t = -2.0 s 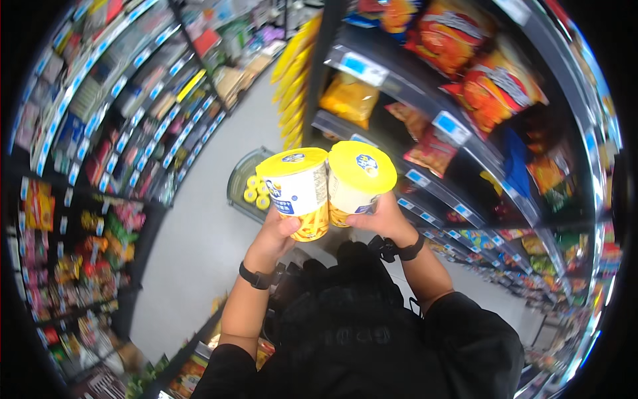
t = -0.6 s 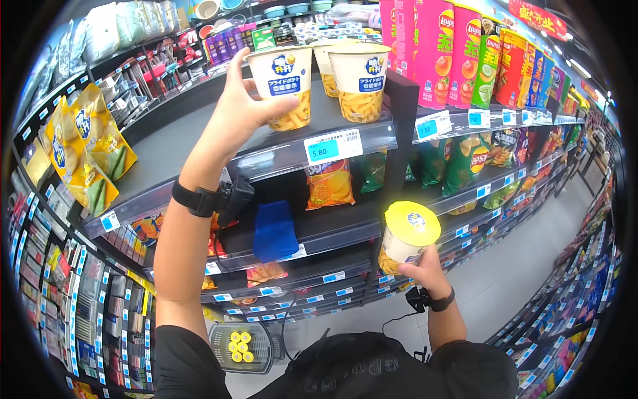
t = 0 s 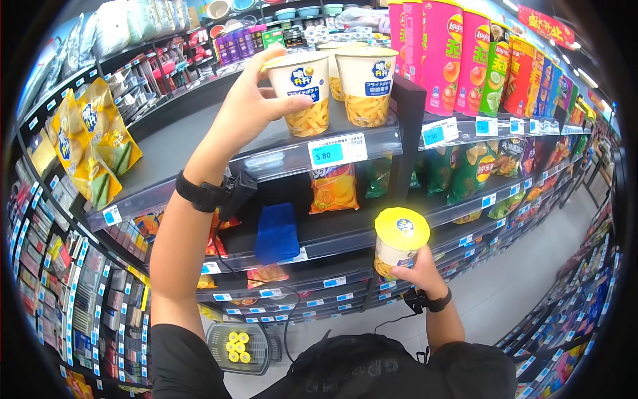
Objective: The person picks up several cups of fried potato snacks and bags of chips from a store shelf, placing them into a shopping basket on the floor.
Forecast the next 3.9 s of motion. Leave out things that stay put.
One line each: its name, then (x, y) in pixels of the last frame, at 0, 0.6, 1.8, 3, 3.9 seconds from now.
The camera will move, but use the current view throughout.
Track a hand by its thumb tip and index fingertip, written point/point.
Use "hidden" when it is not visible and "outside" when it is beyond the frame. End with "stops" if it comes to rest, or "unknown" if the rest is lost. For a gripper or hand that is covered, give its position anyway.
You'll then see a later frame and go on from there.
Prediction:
white fries cup with yellow lid: (399, 242) (395, 244) (307, 161) (276, 81) (309, 55)
left hand: (308, 102)/(285, 54) (308, 101)/(277, 60) (307, 165)/(300, 95) (277, 47)/(286, 42) (303, 52)/(311, 51)
right hand: (389, 271)/(395, 233) (387, 271)/(392, 234) (305, 210)/(308, 119) (374, 53)/(331, 35) (345, 34)/(349, 47)

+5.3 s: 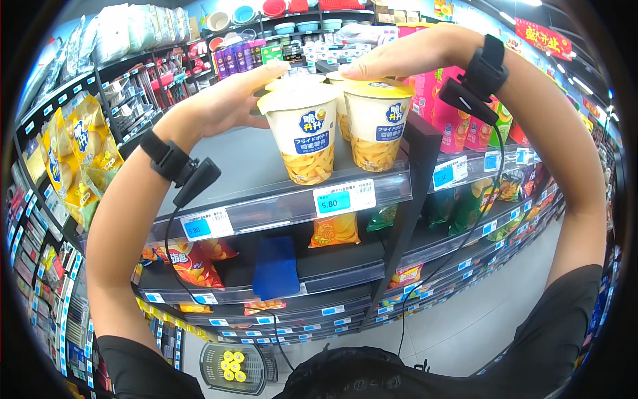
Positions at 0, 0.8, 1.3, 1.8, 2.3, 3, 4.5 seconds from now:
white fries cup with yellow lid: (289, 84) (290, 104) (291, 117) hidden hidden hidden hidden
left hand: (281, 65)/(290, 71) (217, 46)/(248, 36) (189, 328)/(193, 312) (182, 366)/(180, 362) outside outside (227, 383)/(221, 385)
right hand: (343, 71)/(347, 74) (379, 83)/(361, 54) (397, 316)/(396, 308) (285, 345)/(282, 346) (224, 381)/(223, 380) (248, 379)/(239, 380) (218, 379)/(217, 378)

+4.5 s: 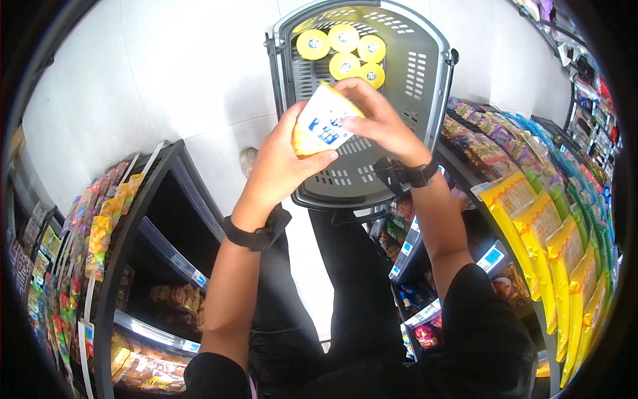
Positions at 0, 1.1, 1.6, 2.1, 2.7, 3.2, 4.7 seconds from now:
white fries cup with yellow lid: (324, 123) (243, 192) outside outside outside outside outside
red fries cup with yellow lid: (313, 45) (354, 104) outside outside (419, 398) outside outside
left hand: (328, 154)/(306, 104) (265, 256)/(233, 189) outside outside outside outside unknown
right hand: (342, 122)/(333, 90) (359, 117)/(384, 86) outside outside outside/(421, 396) outside outside

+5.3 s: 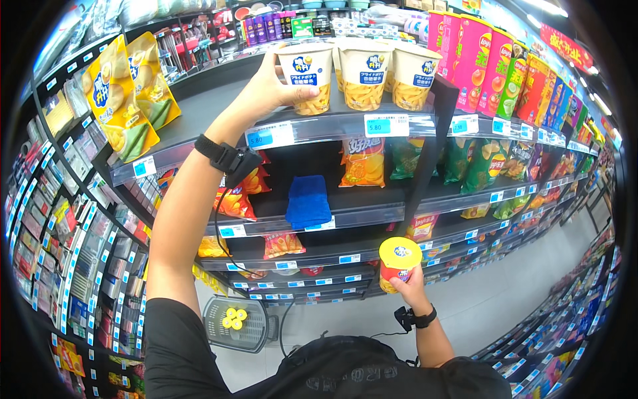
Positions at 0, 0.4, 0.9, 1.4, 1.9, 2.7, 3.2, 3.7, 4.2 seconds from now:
red fries cup with yellow lid: (396, 257) (389, 250) (273, 183) (251, 84) stops
left hand: (317, 92)/(289, 48) (258, 59)/(246, 34) (293, 206)/(238, 129) (268, 81)/(254, 53) (270, 84)/(231, 50) (218, 303)/(220, 299) (209, 355)/(207, 352) (214, 352)/(213, 351) (235, 337)/(233, 336)

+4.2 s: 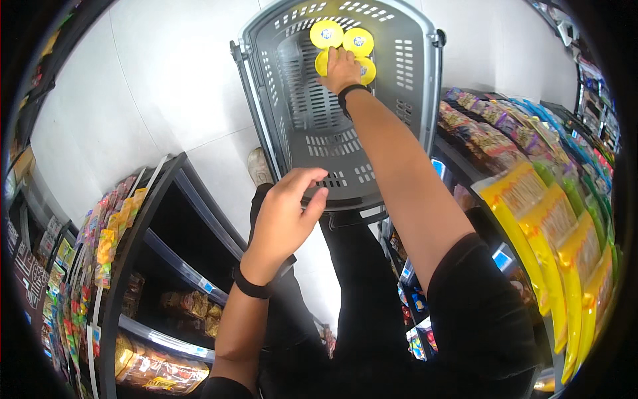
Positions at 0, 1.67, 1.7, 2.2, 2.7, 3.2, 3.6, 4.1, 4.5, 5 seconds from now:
white fries cup with yellow lid: (329, 64) (247, 154) (239, 159) outside hidden hidden hidden hidden hidden hidden
red fries cup with yellow lid: (365, 71) (348, 78) (347, 82) outside hidden outside outside outside outside outside
left hand: (322, 192)/(320, 174) (254, 174)/(256, 130) (244, 180)/(251, 132) unknown
right hand: (323, 77)/(329, 51) (356, 76)/(377, 66) (356, 81)/(376, 67) unknown

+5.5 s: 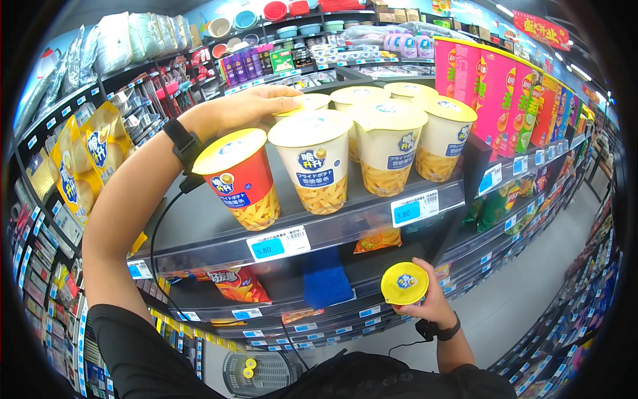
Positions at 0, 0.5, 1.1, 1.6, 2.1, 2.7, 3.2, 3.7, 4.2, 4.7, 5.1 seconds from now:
white fries cup with yellow lid: (315, 163) (315, 163) (315, 163) (315, 163) (315, 163) (315, 163) (315, 163) (315, 163) (317, 163) (297, 178) (309, 172)
red fries cup with yellow lid: (241, 181) (241, 181) (246, 182) (223, 191) (231, 192) (245, 184) stops
white fries cup with yellow lid: (301, 106) (302, 106) (262, 152) (262, 152) (262, 152) (262, 152) (262, 152) (262, 152) (262, 152) hidden hidden
red fries cup with yellow lid: (405, 285) (401, 285) (387, 287) (373, 291) (271, 77) (236, 94) (249, 118) (249, 119) (241, 122) (243, 141) (245, 143)
left hand: (299, 104)/(307, 104) (294, 104)/(304, 105) (233, 168)/(253, 114) (222, 188)/(229, 124) (251, 179)/(257, 113) (185, 77)/(205, 73) (235, 113)/(244, 117) (238, 118)/(245, 122) (247, 120)/(255, 100) (251, 120)/(246, 110) (243, 121)/(257, 110)
right hand: (399, 312)/(411, 262) (397, 310)/(408, 261) (386, 310)/(391, 261) (390, 325)/(391, 256) (249, 6)/outside (198, 100)/(211, 86) (220, 144)/(245, 127) (277, 132)/(290, 111) (326, 164)/(297, 110) (301, 150)/(278, 107) (310, 160)/(295, 103)

